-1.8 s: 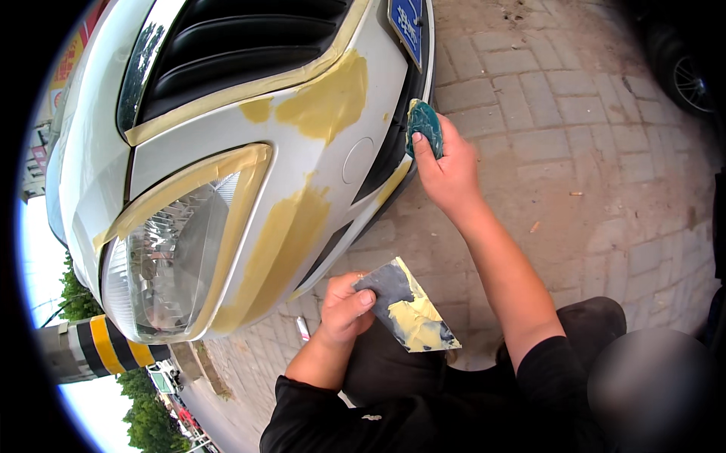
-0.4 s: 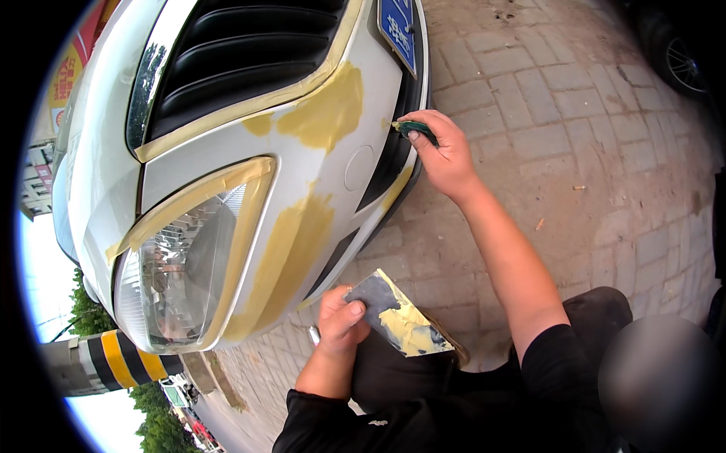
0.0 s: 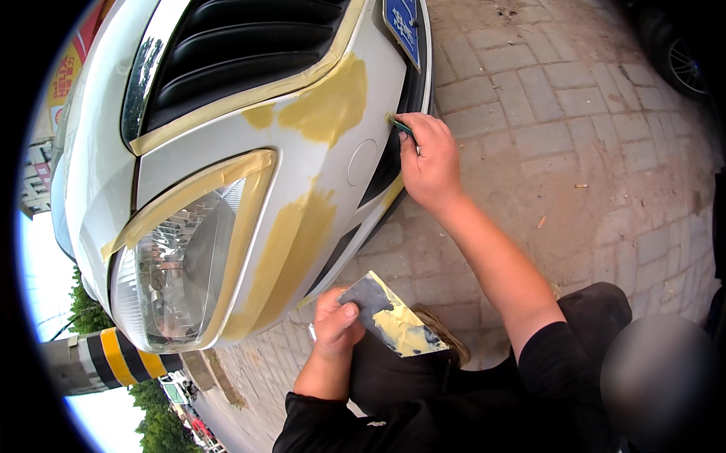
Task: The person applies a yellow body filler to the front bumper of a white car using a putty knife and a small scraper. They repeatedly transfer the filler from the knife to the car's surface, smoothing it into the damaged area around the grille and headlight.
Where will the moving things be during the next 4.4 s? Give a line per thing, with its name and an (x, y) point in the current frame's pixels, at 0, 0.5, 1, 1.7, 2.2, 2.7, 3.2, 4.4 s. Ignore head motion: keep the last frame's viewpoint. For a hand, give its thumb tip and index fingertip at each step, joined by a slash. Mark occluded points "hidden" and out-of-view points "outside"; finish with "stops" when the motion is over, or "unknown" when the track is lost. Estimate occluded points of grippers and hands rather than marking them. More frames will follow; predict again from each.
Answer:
metal putty knife with yellow filler: (391, 317) (407, 311) (396, 309) (411, 300) (399, 301) (401, 298) (405, 276) (330, 264)
small teal scraper: (403, 129) (427, 126) (402, 149) (417, 145) (403, 132) (401, 119) (448, 127) (367, 254)
left hand: (348, 309)/(364, 290) (360, 299)/(380, 282) (353, 300)/(372, 282) (366, 289)/(387, 270) (356, 292)/(375, 274) (361, 289)/(378, 273) (356, 273)/(369, 246) (322, 306)/(300, 281)
right hand: (410, 134)/(403, 117) (423, 128)/(417, 114) (405, 145)/(398, 134) (412, 145)/(406, 135) (404, 137)/(399, 124) (404, 122)/(399, 112) (446, 123)/(439, 111) (384, 259)/(363, 244)

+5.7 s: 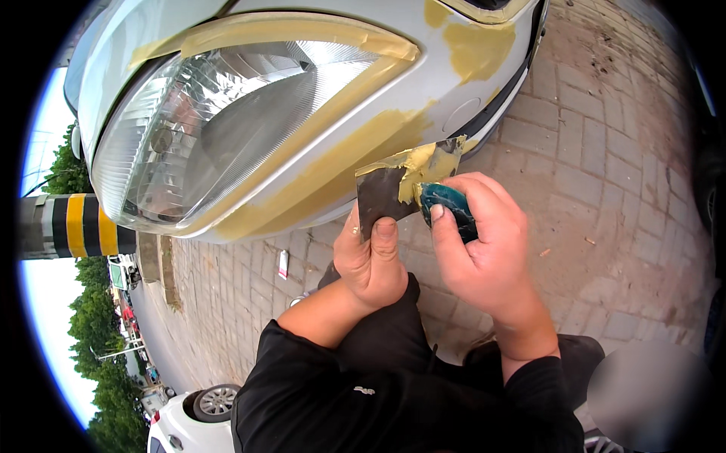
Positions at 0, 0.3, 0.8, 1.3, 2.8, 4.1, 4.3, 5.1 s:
small teal scraper: (448, 211) (441, 216) (481, 192) (467, 197) (480, 191) (515, 84) (514, 92) (506, 88)
left hand: (385, 222)/(381, 180) (396, 219)/(396, 178) (386, 220)/(389, 182) (395, 221)/(395, 184) (372, 206)/(370, 172) (372, 209)/(375, 182) (371, 209)/(375, 186) (383, 204)/(388, 183)
right hand: (444, 211)/(444, 193) (437, 212)/(434, 198) (477, 187)/(477, 171) (461, 192)/(461, 181) (476, 193)/(474, 179) (513, 88)/(517, 75) (516, 90)/(516, 78) (510, 90)/(509, 75)

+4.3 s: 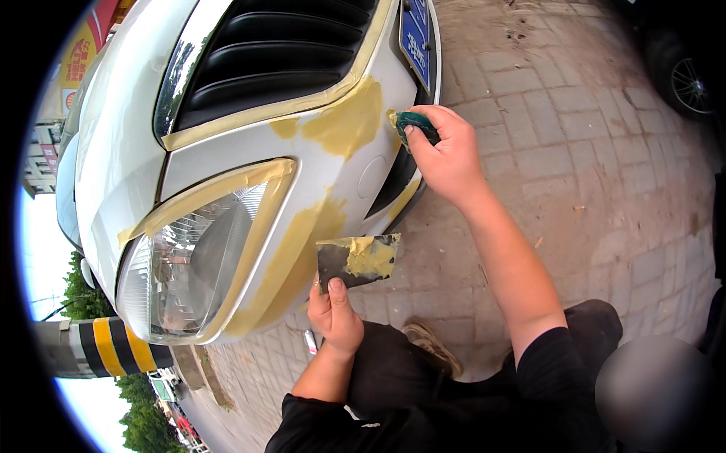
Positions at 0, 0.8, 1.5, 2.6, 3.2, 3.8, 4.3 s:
metal putty knife with yellow filler: (356, 259) (366, 257) (373, 253) (390, 252) (434, 266) (449, 286) (450, 307)
small teal scraper: (415, 128) (404, 129) (417, 112) (445, 150) (471, 151) (462, 151) (459, 157)
left hand: (334, 283)/(333, 263) (343, 276)/(344, 255) (351, 270)/(350, 250) (367, 265)/(369, 245) (408, 258)/(419, 247) (437, 268)/(445, 268) (443, 292)/(450, 290)
right hand: (415, 126)/(412, 113) (409, 130)/(402, 116) (417, 117)/(412, 103) (460, 134)/(455, 125) (485, 136)/(481, 130) (473, 135)/(466, 129) (470, 140)/(464, 134)

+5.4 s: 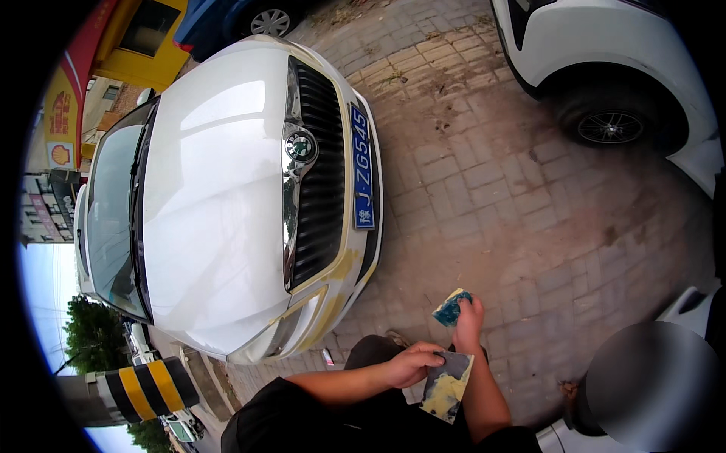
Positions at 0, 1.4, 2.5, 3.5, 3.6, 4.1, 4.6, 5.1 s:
metal putty knife with yellow filler: (447, 385) (379, 15) outside outside stops
small teal scraper: (451, 308) (418, 62) outside (303, 37) stops
left hand: (435, 360)/(451, 362) (377, 17)/(383, 18) outside outside stops
right hand: (461, 299)/(460, 294) (425, 57)/(424, 57) outside (306, 35)/(303, 36) (306, 35)/(303, 36) (308, 32)/(304, 32) (309, 34)/(303, 35) (314, 35)/(306, 36)

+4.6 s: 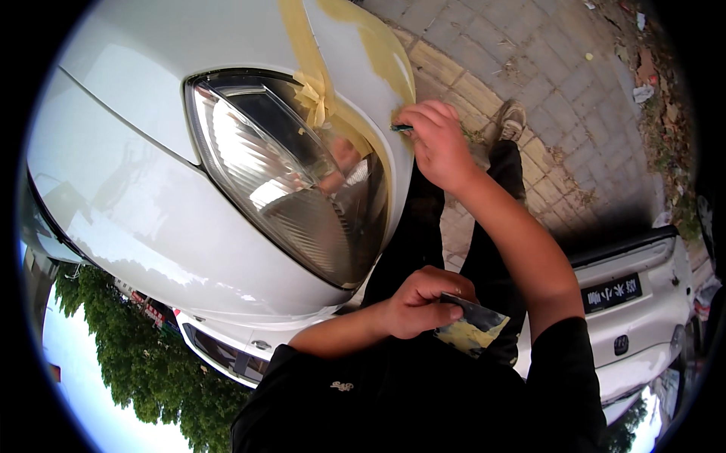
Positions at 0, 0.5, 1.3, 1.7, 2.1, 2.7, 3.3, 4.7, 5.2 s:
metal putty knife with yellow filler: (471, 326) (470, 322) (465, 327) (478, 324) (520, 358) hidden hidden hidden hidden
small teal scraper: (403, 128) (406, 146) (405, 130) (406, 149) (510, 178) hidden hidden hidden hidden
left hand: (460, 315)/(469, 313) (460, 312)/(470, 309) (454, 315)/(463, 315) (467, 314)/(476, 311) (505, 335)/(521, 326) unknown
right hand: (418, 132)/(403, 122) (424, 152)/(408, 139) (421, 134)/(406, 122) (419, 153)/(408, 143) (525, 162)/(516, 156) unknown

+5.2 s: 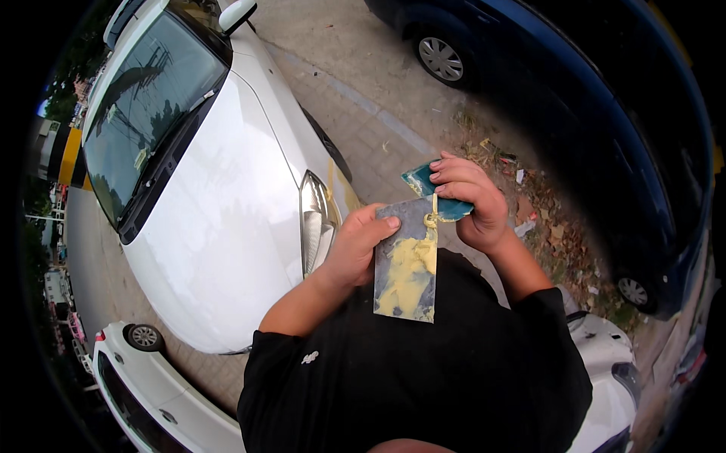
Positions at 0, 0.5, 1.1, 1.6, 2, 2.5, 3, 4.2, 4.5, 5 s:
metal putty knife with yellow filler: (406, 259) (419, 252) (410, 234) (371, 217) (379, 230) (404, 242) (398, 209) (423, 246) (405, 246) (447, 248)
small teal scraper: (437, 191) (430, 178) (430, 167) (439, 179) (440, 181) (439, 173) (446, 180) (459, 202) (455, 199) (471, 173)
left hand: (394, 218)/(413, 222) (404, 217)/(414, 220) (396, 204)/(406, 207) (357, 178)/(374, 183) (373, 189)/(387, 194) (388, 202)/(404, 204) (365, 187)/(380, 180) (400, 210)/(418, 210) (392, 202)/(410, 204) (444, 203)/(457, 208)
right hand: (449, 192)/(441, 190) (440, 183)/(436, 178) (436, 169)/(434, 162) (440, 183)/(445, 177) (431, 194)/(444, 182) (446, 176)/(448, 166) (450, 195)/(459, 167) (443, 209)/(448, 191) (450, 194)/(455, 185) (470, 181)/(482, 170)

